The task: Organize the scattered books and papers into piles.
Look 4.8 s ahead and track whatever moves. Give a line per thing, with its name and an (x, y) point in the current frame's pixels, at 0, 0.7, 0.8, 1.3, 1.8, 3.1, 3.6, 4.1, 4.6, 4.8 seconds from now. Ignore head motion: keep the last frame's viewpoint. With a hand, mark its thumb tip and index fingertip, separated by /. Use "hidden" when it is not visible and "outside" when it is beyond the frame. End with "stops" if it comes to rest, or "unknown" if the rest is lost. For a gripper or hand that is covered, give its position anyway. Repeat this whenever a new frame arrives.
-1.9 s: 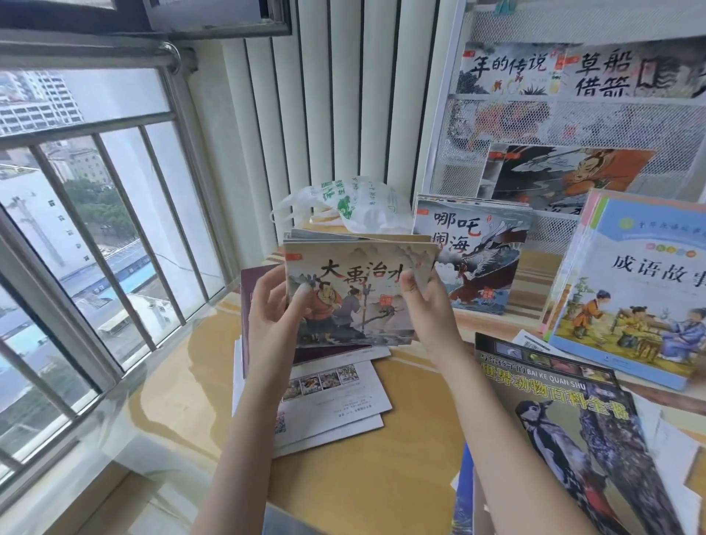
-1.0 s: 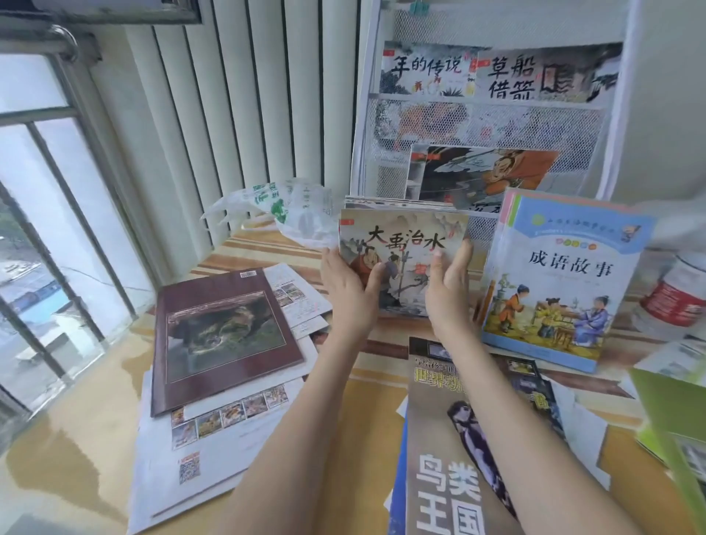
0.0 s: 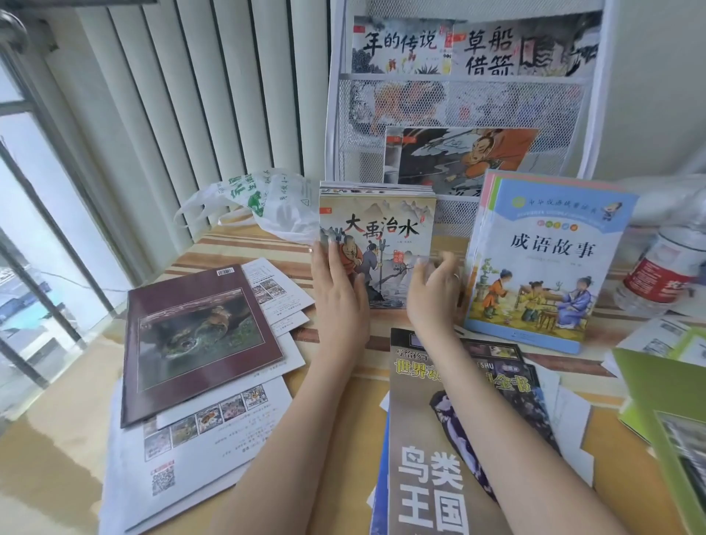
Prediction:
beige 大禹治水 picture book bundle: (376, 249) (398, 328) stops
camel book with green zebra back cover: (673, 430) outside outside outside (692, 342) (498, 468) (566, 390) (504, 410) (440, 465) (437, 459)
animal book bundle with woodpecker cover: (458, 436) (458, 436) (458, 436) (458, 436) (458, 436) outside (510, 342) hidden hidden hidden
left hand: (356, 274)/(328, 241) (429, 373)/(402, 325) (427, 373)/(404, 329) (578, 390)/(534, 283) (545, 304)/(519, 333) (449, 424)/(429, 402) (490, 358)/(452, 295) (444, 337)/(431, 331) (280, 358)/(249, 333) (271, 351)/(212, 329)
right hand: (424, 257)/(439, 252) (647, 457)/(683, 417) (684, 482)/(693, 421) outside (694, 375)/outside (553, 436)/(560, 414) (618, 336)/(588, 318) (536, 350)/(534, 386) (451, 382)/(474, 344) (450, 383)/(476, 348)

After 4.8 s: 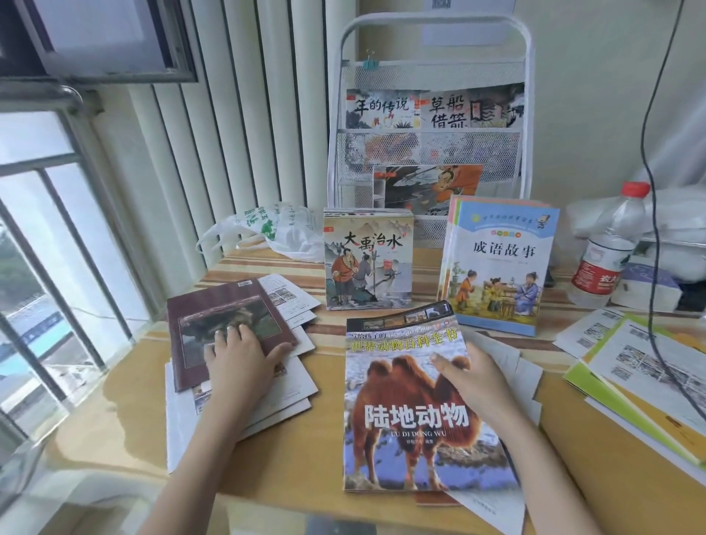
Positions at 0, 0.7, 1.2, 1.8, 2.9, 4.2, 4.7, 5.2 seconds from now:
camel book with green zebra back cover: (417, 399) (419, 399) (417, 415) (427, 471) hidden hidden hidden hidden
reptile book with maroon back cover: (226, 329) (256, 264) (410, 272) (413, 390) (430, 326) (296, 370) stops
phoenix picture book bundle with white backs: (510, 414) (510, 414) (510, 414) (510, 414) (510, 414) (467, 415) (461, 412) (464, 427)
left hand: (288, 338)/(240, 324) (222, 243)/(222, 245) (389, 169)/(372, 181) (417, 327)/(406, 307) (401, 304)/(384, 297) (447, 486)/(450, 359) (468, 445)/(441, 392) (452, 445)/(425, 413)
right hand: (427, 350)/(449, 329) (431, 350)/(443, 329) (454, 352)/(443, 360) (459, 321)/(449, 328) (456, 303)/(463, 303) (468, 349)/(478, 328) (479, 356)/(467, 348) (491, 375)/(479, 374)

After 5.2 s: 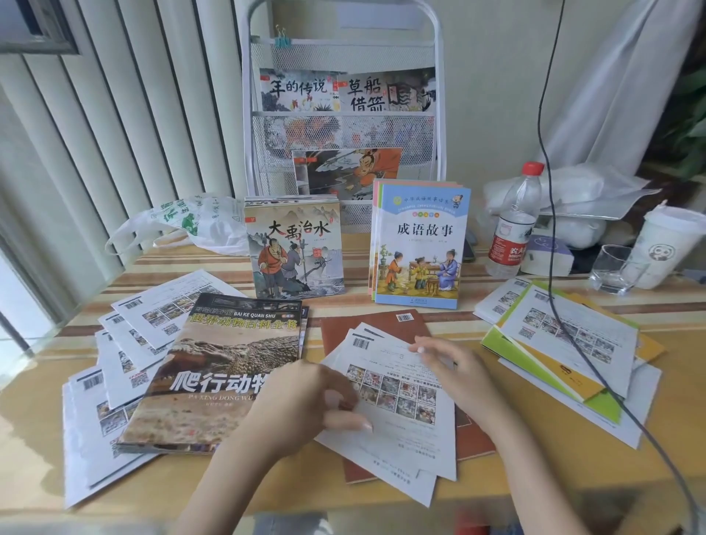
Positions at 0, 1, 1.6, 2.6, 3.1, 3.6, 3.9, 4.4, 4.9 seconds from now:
phoenix picture book bundle with white backs: (392, 403) (391, 416) (392, 321) (379, 284) (357, 252) (294, 252) stops
left hand: (374, 422)/(356, 396) (355, 384)/(338, 362) (314, 294)/(348, 306) (318, 278)/(336, 282) (322, 262)/(309, 258) (265, 271)/(254, 260) (269, 284)/(242, 255) (377, 345)/(348, 306) (352, 351)/(365, 327)
right hand: (417, 350)/(406, 351) (414, 368)/(398, 358) (422, 327)/(430, 309) (412, 289)/(413, 285) (390, 255)/(394, 257) (335, 257)/(337, 255) (328, 266)/(342, 252) (410, 317)/(416, 304) (449, 368)/(439, 351)

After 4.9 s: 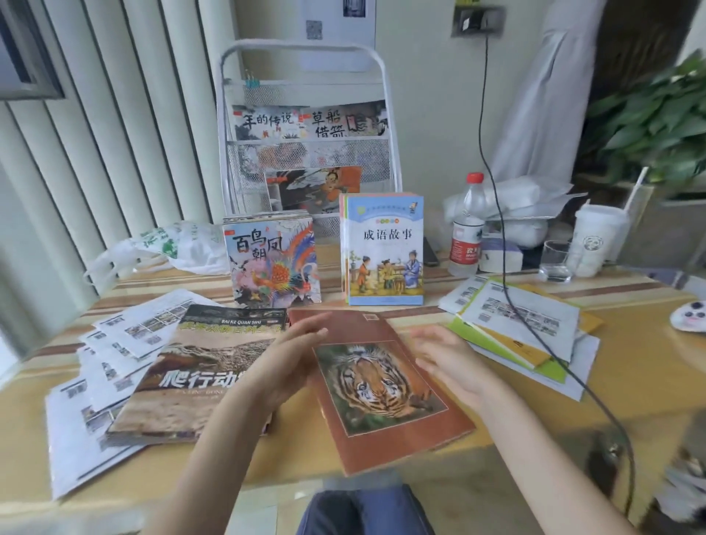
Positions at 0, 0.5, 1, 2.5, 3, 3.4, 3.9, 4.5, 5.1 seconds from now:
lion book with brown tiger back cover: (375, 384) (302, 281) (325, 289) (297, 308) (347, 375) (349, 380) (347, 379) (346, 366) (346, 366)
孟姜女哭长城 picture book with white back: (522, 318) (522, 318) (522, 318) (522, 318) (522, 318) (529, 321) (525, 324) (424, 304) (300, 259)
left hand: (325, 338)/(335, 317) (227, 306)/(260, 323) (173, 350)/(154, 351) (273, 309)/(255, 292) (320, 337)/(296, 368) (315, 338)/(293, 374) (308, 332)/(280, 371) (409, 308)/(387, 252) (255, 251)/(263, 248)
right hand: (414, 349)/(404, 335) (349, 292)/(348, 295) (352, 272)/(352, 276) (316, 300)/(339, 327) (368, 332)/(399, 320) (437, 314)/(455, 289) (470, 305)/(482, 311) (434, 235)/(447, 256) (339, 261)/(345, 250)

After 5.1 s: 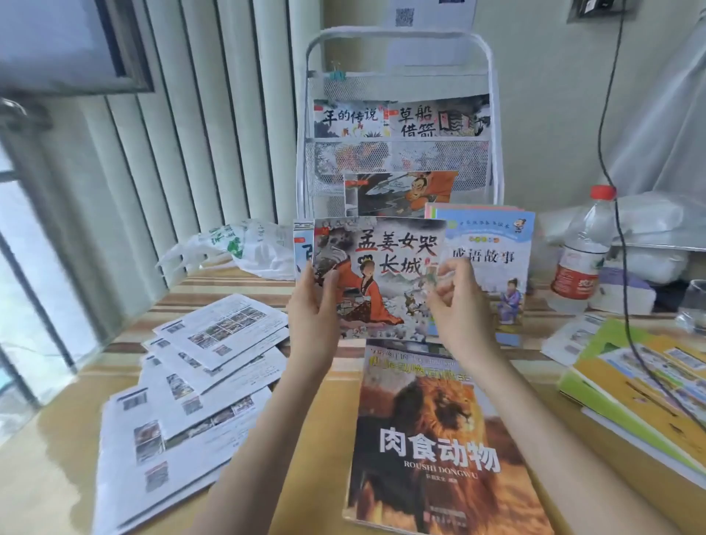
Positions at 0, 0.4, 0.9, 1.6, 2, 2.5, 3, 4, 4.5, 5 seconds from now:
孟姜女哭长城 picture book with white back: (378, 278) (343, 281) stops
两小儿辩日 picture book bundle with white backs: (199, 392) (199, 392) (199, 392) (200, 402) (194, 411) (195, 420) (177, 396) (232, 320) (241, 330) (237, 320)
left hand: (332, 268)/(343, 266) (314, 301)/(293, 274) (244, 329)/(205, 290) (115, 418)/(116, 416) (128, 406)/(116, 400) (153, 413)/(116, 386) (122, 406)/(115, 423) (153, 344)/(206, 334) (207, 364)/(241, 349) (206, 353)/(237, 338)
right hand: (427, 287)/(437, 274) (387, 305)/(389, 293) (312, 287)/(304, 275) (195, 366)/(192, 364) (203, 390)/(227, 356) (205, 366)/(225, 335) (245, 382)/(200, 347) (276, 327)/(271, 314) (284, 328)/(268, 322) (286, 325)/(267, 321)

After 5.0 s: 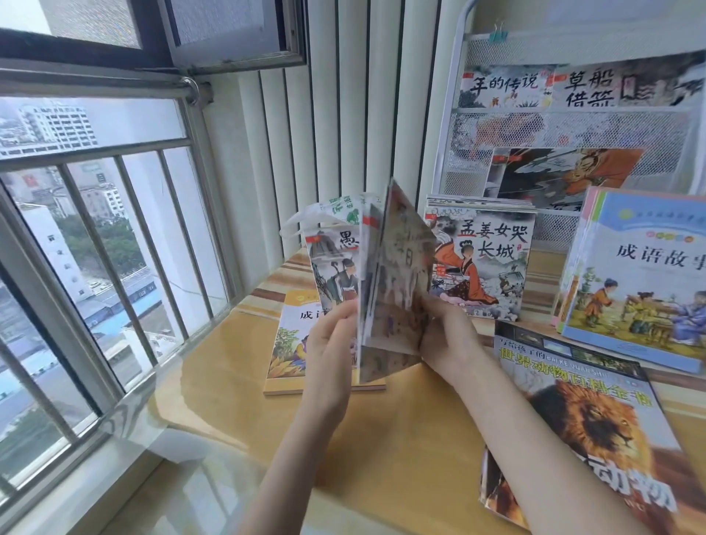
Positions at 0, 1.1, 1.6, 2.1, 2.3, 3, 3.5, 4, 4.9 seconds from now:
两小儿辩日 picture book bundle with white backs: (381, 285) (364, 293) (351, 315) (367, 310) (373, 303) (478, 260) stops
yellow 成语接龙 book: (307, 342) (307, 342) (307, 342) (307, 342) (307, 342) (307, 342) (307, 342) (330, 333) (698, 256)
left hand: (358, 310)/(388, 301) (305, 285)/(326, 308) (343, 309)/(280, 246) (355, 318)/(331, 290) (358, 304)/(338, 282) (442, 279)/(412, 243) (346, 299)/(309, 269) (294, 296)/(298, 316) (598, 280)/(560, 258)
right hand: (415, 298)/(399, 292) (414, 293)/(415, 285) (400, 279)/(404, 272) (431, 262)/(423, 254) (411, 263)/(422, 260) (500, 269)/(534, 246) (429, 271)/(439, 243) (372, 322)/(383, 304) (673, 316)/outside

